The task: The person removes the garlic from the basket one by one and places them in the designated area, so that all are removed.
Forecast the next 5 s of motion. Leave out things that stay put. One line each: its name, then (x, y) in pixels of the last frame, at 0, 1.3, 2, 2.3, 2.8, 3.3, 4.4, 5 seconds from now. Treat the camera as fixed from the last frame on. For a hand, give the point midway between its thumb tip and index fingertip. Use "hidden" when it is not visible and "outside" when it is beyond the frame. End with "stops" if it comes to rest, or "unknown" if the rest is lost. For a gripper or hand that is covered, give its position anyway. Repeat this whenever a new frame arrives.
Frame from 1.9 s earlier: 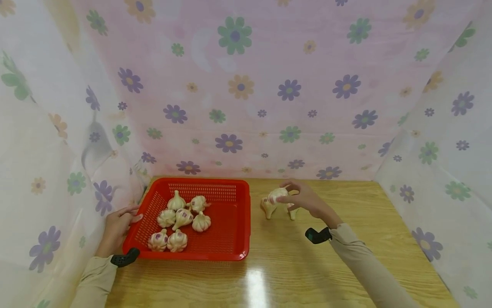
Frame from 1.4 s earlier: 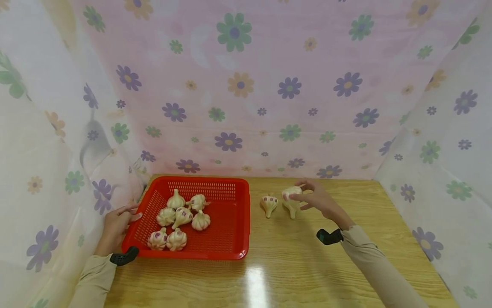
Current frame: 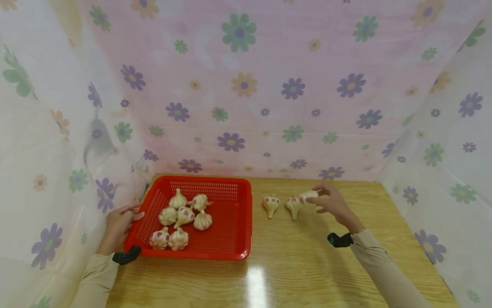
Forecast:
right hand: (315, 195) (324, 199) (324, 200) (326, 197) (318, 190) (300, 189) (254, 194) (238, 200)

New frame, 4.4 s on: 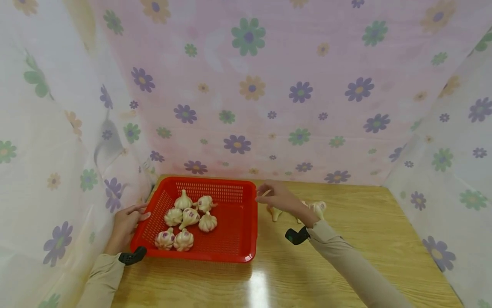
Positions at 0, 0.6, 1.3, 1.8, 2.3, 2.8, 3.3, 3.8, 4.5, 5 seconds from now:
white garlic bulb: (208, 222) (208, 222) (208, 222) (208, 222) (208, 222) (208, 222) (206, 222) (201, 231) stops
right hand: (260, 197) (244, 202) (231, 208) (223, 209) (218, 214) (213, 212) (210, 217) (206, 225) (200, 228) (202, 224)

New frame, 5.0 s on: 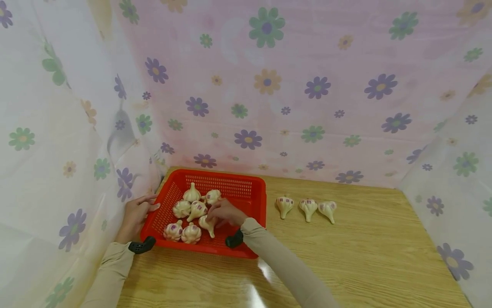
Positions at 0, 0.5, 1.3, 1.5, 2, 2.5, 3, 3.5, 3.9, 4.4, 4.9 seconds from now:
white garlic bulb: (207, 223) (217, 217) (232, 211) (235, 209) (243, 204) (251, 201) (261, 197) (272, 193) (284, 191) (298, 192) (311, 194)
right hand: (211, 219) (221, 212) (236, 206) (240, 204) (248, 198) (257, 195) (267, 190) (280, 186) (292, 182) (306, 184) (319, 186)

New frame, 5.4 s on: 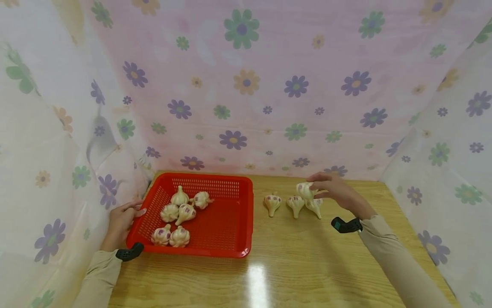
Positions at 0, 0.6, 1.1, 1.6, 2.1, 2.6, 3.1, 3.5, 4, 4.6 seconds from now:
white garlic bulb: (305, 191) (318, 195) (326, 198) (330, 201) (333, 204) stops
right hand: (314, 183) (326, 186) (334, 190) (338, 194) (341, 199) (340, 202) (340, 203) (342, 202) (342, 202) (338, 193)

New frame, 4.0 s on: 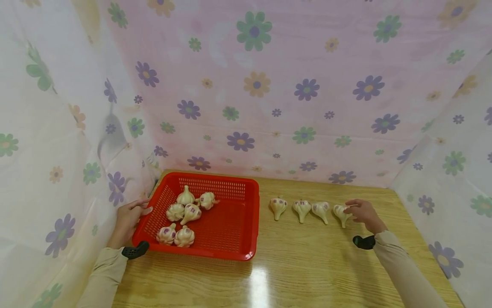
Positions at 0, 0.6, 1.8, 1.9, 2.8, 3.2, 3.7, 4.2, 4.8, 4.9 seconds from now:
right hand: (350, 208) (346, 198) (301, 194) (297, 195) (267, 197) (251, 202) (234, 206) (221, 206) (212, 210) (209, 210)

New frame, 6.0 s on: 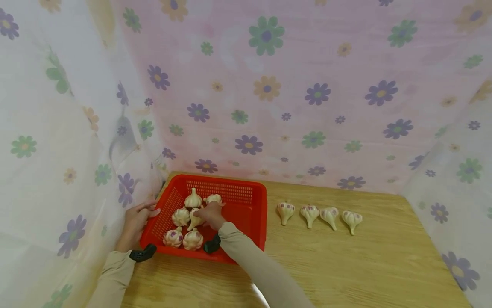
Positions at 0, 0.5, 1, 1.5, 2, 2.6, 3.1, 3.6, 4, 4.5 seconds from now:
white garlic bulb: (196, 218) (198, 221) (197, 219) (203, 212) (213, 209) (227, 209) (239, 206) (255, 206) (263, 206) (278, 207)
white garlic bulb: (193, 240) (206, 239) stops
right hand: (200, 212) (199, 216) (203, 216) (206, 210) (218, 206) (232, 203) (245, 200) (261, 199) (269, 201) (285, 200)

